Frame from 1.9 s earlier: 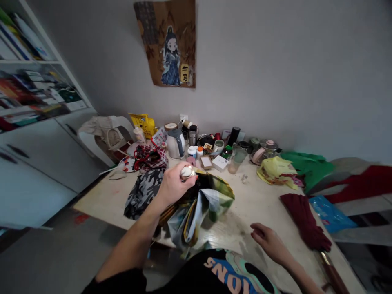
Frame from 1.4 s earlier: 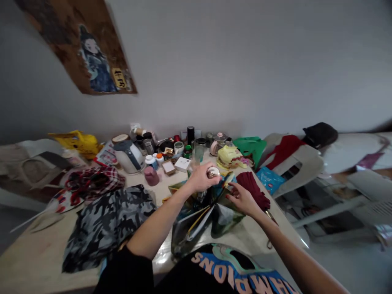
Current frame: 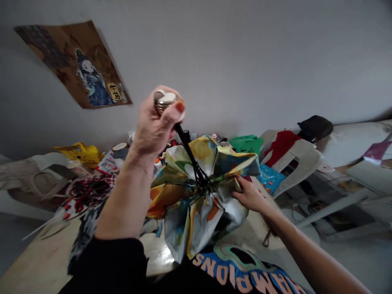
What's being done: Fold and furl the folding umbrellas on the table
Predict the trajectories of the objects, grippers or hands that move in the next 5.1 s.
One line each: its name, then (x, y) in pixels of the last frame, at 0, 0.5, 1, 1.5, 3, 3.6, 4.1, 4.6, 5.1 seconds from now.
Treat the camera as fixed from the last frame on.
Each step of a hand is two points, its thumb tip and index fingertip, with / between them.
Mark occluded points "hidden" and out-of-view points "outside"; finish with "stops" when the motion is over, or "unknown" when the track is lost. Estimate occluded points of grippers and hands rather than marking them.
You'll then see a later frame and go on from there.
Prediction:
yellow and blue patterned folding umbrella: (200, 190) (212, 201) (218, 206) (211, 227) (202, 219) (202, 215) (202, 215) (205, 215) (205, 211)
left hand: (191, 111)/(184, 114) (222, 103)/(208, 108) (254, 78)/(216, 93) (209, 147)/(202, 145) (194, 210)/(191, 184) (184, 211)/(182, 195) (201, 199)/(201, 193) (204, 195)/(203, 191) (207, 201)/(207, 194)
right hand: (232, 192)/(228, 183) (210, 186)/(210, 166) (213, 185)/(213, 180) (238, 194)/(236, 185) (208, 197)/(205, 182) (207, 202)/(205, 182) (200, 203)/(195, 180) (223, 216)/(215, 201) (207, 202)/(208, 201)

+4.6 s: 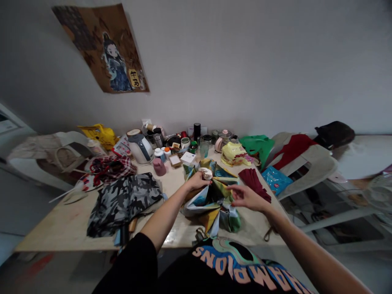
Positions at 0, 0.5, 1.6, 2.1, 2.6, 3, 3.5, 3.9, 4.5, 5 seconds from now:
yellow and blue patterned folding umbrella: (212, 201) (212, 198) (211, 195) (209, 194) (204, 193) (207, 195) (207, 195) (210, 192) (211, 194) (213, 192)
left hand: (212, 184)/(212, 179) (215, 189)/(216, 183) (214, 185)/(214, 183) (213, 189)/(211, 175) (190, 169)/(193, 159) (207, 178)/(209, 175) (208, 177)/(207, 164) (195, 197)/(201, 188) (180, 193)/(183, 195) (201, 191)/(201, 191)
right hand: (230, 203)/(223, 190) (214, 190)/(215, 190) (220, 174)/(213, 170) (210, 185)/(210, 175) (209, 182)/(208, 176) (210, 180)/(210, 172) (208, 179)/(207, 177) (208, 175)/(210, 176) (214, 175)/(216, 176) (219, 173)/(221, 172)

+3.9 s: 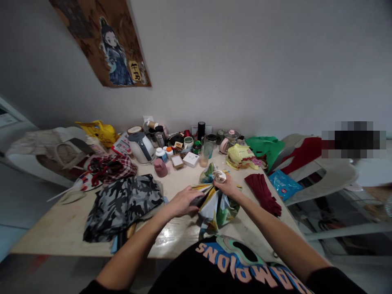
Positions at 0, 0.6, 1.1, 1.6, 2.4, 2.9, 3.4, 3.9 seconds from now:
yellow and blue patterned folding umbrella: (216, 202) (216, 204) (220, 204) (217, 199) (220, 200) (226, 193) (217, 187) (222, 190)
left hand: (199, 208)/(206, 197) (182, 203)/(185, 205) (205, 203)/(206, 201) (178, 172)/(181, 174) (220, 214)/(216, 205) (192, 172)/(192, 173) (239, 216)/(234, 196) (241, 223)/(246, 219)
right hand: (213, 182)/(215, 183) (221, 183)/(222, 183) (227, 182)/(229, 181) (225, 180)/(227, 181) (227, 175)/(230, 178) (230, 170)/(231, 168) (228, 167)/(228, 164) (231, 170)/(231, 168)

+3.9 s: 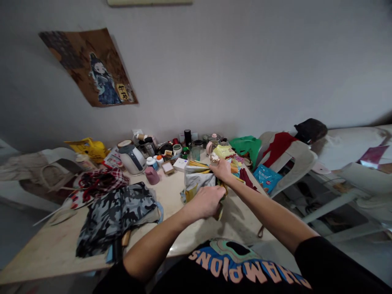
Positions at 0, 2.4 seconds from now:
yellow and blue patterned folding umbrella: (204, 181) (194, 162)
left hand: (218, 202)/(222, 199) (206, 180)/(206, 186)
right hand: (211, 165)/(212, 163) (220, 205)/(209, 201)

